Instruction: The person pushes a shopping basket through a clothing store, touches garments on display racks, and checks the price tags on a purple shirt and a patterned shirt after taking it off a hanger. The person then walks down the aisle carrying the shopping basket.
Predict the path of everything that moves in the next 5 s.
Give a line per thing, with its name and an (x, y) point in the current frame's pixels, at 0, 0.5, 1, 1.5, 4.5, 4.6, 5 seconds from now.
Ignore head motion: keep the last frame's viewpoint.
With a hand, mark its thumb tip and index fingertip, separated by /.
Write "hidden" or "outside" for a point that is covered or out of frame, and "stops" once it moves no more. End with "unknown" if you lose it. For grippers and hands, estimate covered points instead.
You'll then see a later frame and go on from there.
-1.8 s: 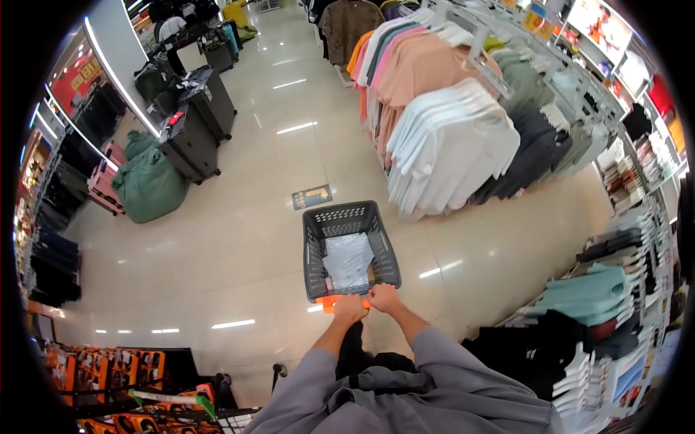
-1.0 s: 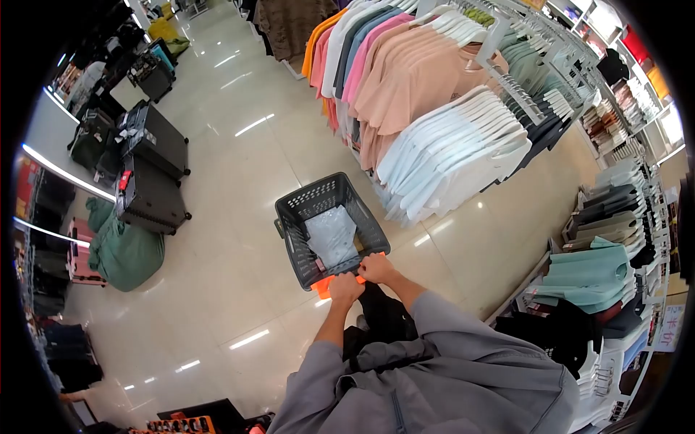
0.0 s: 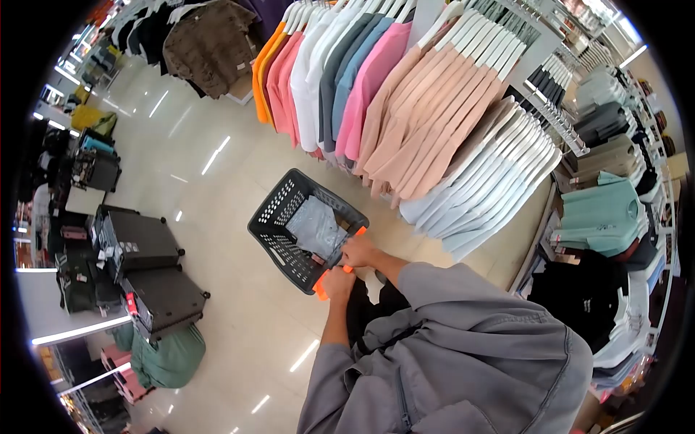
dark shopping basket with orange handle: (308, 231) (281, 222) (278, 217) (291, 215) (326, 185) stops
left hand: (349, 269)/(341, 275) (330, 256)/(326, 260) (324, 254)/(319, 256) (323, 251)/(316, 252) (481, 115)/(460, 72) (480, 113)/(460, 73) (473, 116)/(459, 78)
right hand: (345, 257)/(350, 253) (333, 245)/(339, 231) (328, 242)/(336, 230) (357, 247)/(362, 232) unknown

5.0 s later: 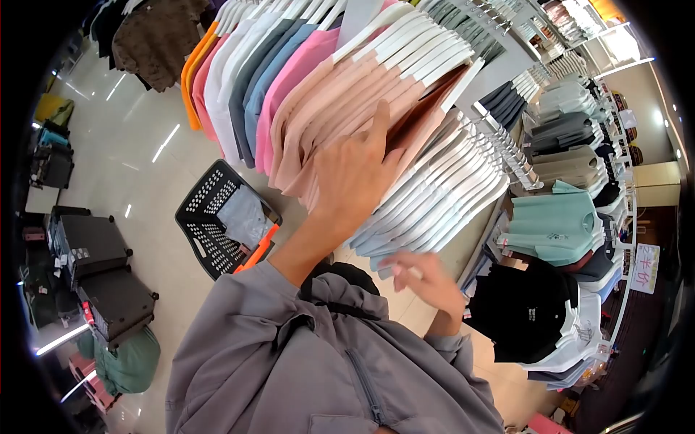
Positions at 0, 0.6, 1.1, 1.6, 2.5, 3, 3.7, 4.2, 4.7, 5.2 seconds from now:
peach T-shirt on white hanger: (350, 117) (350, 117) (350, 117) (374, 119) (354, 138) (340, 141) (346, 140) (369, 114) (366, 115) (349, 141)
left hand: (394, 155)/(381, 106) (387, 151)/(390, 131) (376, 135)/(386, 113) (378, 119)/(361, 128) (359, 112)/(325, 115) (341, 100)/(304, 95) (354, 114)/(322, 106) (383, 148)/(373, 146) (382, 159)/(379, 126) (311, 204)/(314, 193)
right hand: (394, 269)/(384, 265) (393, 159)/(407, 124) (399, 138)/(397, 118) (411, 151)/(413, 134) (412, 156)/(414, 140) (414, 154)/(414, 134) (411, 153)/(412, 137) (406, 151)/(408, 135) (403, 161)/(421, 127) (391, 159)/(427, 125)

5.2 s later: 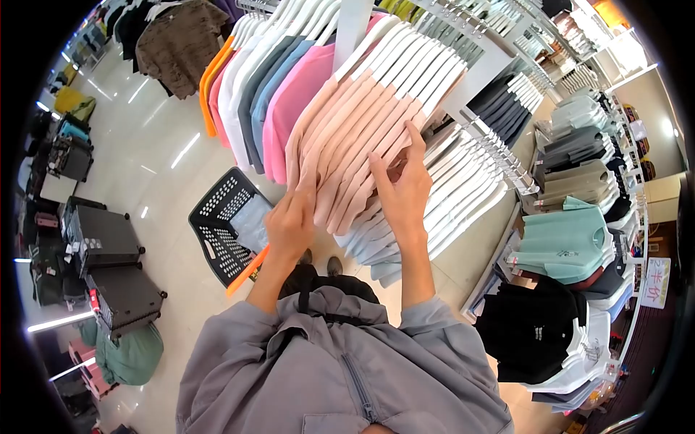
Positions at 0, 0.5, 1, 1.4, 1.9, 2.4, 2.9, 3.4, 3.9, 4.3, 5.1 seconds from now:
dark shopping basket with orange handle: (235, 226) (236, 225) (216, 214) (185, 197) (165, 175) (158, 128) (165, 100) (168, 77) (172, 62) (180, 51) (220, 23)
left hand: (305, 202)/(308, 191) (250, 287)/(240, 271) (232, 265)/(230, 265) (210, 243)/(208, 240) (195, 216)/(189, 206) (173, 180)/(168, 163) (161, 147)/(161, 133) (165, 116)/(168, 105) (169, 97)/(174, 87) (178, 83)/(184, 74) (209, 54)/(217, 47)
right hand: (375, 159)/(410, 127) (363, 223)/(364, 227) (270, 263)/(271, 251) (224, 239)/(217, 220) (202, 208)/(203, 194) (184, 160)/(188, 152) (173, 137)/(180, 130) (175, 111)/(183, 108) (179, 96)/(186, 93) (185, 81)/(192, 80) (219, 50)/(227, 49)

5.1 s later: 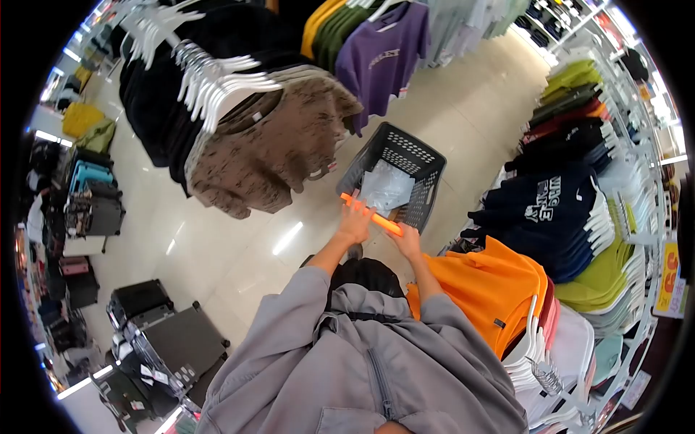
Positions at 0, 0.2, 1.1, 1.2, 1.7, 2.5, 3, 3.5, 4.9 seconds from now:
dark shopping basket with orange handle: (392, 180) (402, 169) (417, 125) (417, 122) (421, 116) (446, 106) (465, 101) (479, 96) (515, 60)
left hand: (364, 230)/(374, 210) (370, 216)/(380, 197) (394, 159)/(393, 155) (397, 154)/(396, 151) (406, 145)/(406, 143) (425, 132)/(426, 128) (438, 121)/(442, 113) (458, 111)/(457, 106) (506, 72)/(504, 72)
right hand: (386, 230)/(395, 225) (393, 218)/(401, 216) (398, 164)/(405, 166) (400, 162)/(407, 166) (411, 150)/(417, 154) (433, 139)/(441, 145) (449, 129)/(453, 134) (462, 116)/(465, 121) (513, 76)/(515, 79)

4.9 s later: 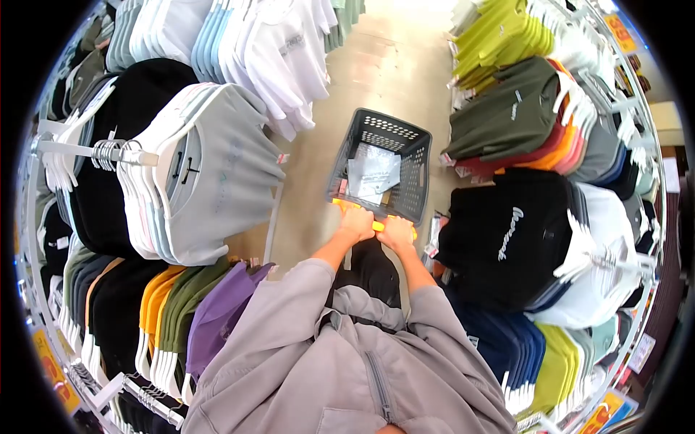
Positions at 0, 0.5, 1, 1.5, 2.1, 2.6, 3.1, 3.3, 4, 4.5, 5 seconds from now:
dark shopping basket with orange handle: (380, 168) (398, 104) (409, 68) (404, 48) (396, 42) (402, 47) (406, 55) (404, 58) (389, 111) (339, 165) (307, 208)
left hand: (367, 228)/(364, 224) (383, 156)/(387, 144) (393, 109)/(399, 96) (400, 82)/(401, 78) (402, 71)/(402, 69) (396, 81)/(399, 59) (323, 226)/(322, 229) (350, 236)/(347, 239) (338, 277)/(339, 275) (376, 310)/(376, 306) (379, 310)/(376, 310)
right hand: (381, 231)/(387, 230) (398, 154)/(404, 156) (406, 106)/(412, 109) (410, 81)/(416, 84) (408, 69)/(415, 73) (414, 71)/(420, 73) (417, 69)/(423, 72) (416, 68)/(423, 70) (393, 166)/(395, 165) (339, 216)/(343, 216) (299, 234)/(303, 231)

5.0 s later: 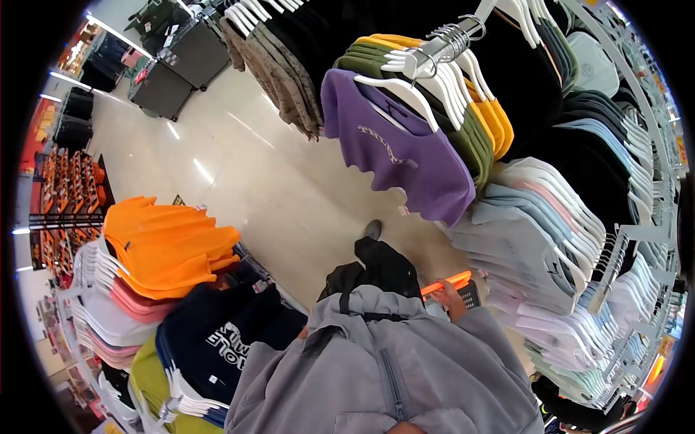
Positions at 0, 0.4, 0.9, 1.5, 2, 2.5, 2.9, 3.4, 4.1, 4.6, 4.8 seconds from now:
dark shopping basket with orange handle: (454, 298) (450, 302) (439, 307) (422, 287) (418, 286) (416, 284) (415, 287) (414, 283) stops
black price tag: hidden hidden hidden hidden hidden (387, 121) (389, 126) (386, 126) (383, 126) (381, 128) (375, 132)
left hand: (323, 297)/(322, 292) (323, 200)/(321, 207) (390, 116)/(389, 109) (387, 113)/(389, 121) (380, 119)/(385, 116) (384, 128)/(392, 127) (387, 129)/(383, 131) (383, 130)/(378, 135) (372, 118)/(371, 126) (366, 107)/(372, 118) (366, 107)/(371, 119)
right hand: (437, 279)/(435, 280) (410, 277)/(409, 280) (421, 304)/(417, 306) (413, 306)/(409, 307) (407, 305)/(404, 308) (401, 307)/(398, 309) (400, 306)/(398, 309) (401, 302)/(398, 306) (399, 299)/(399, 303) stops

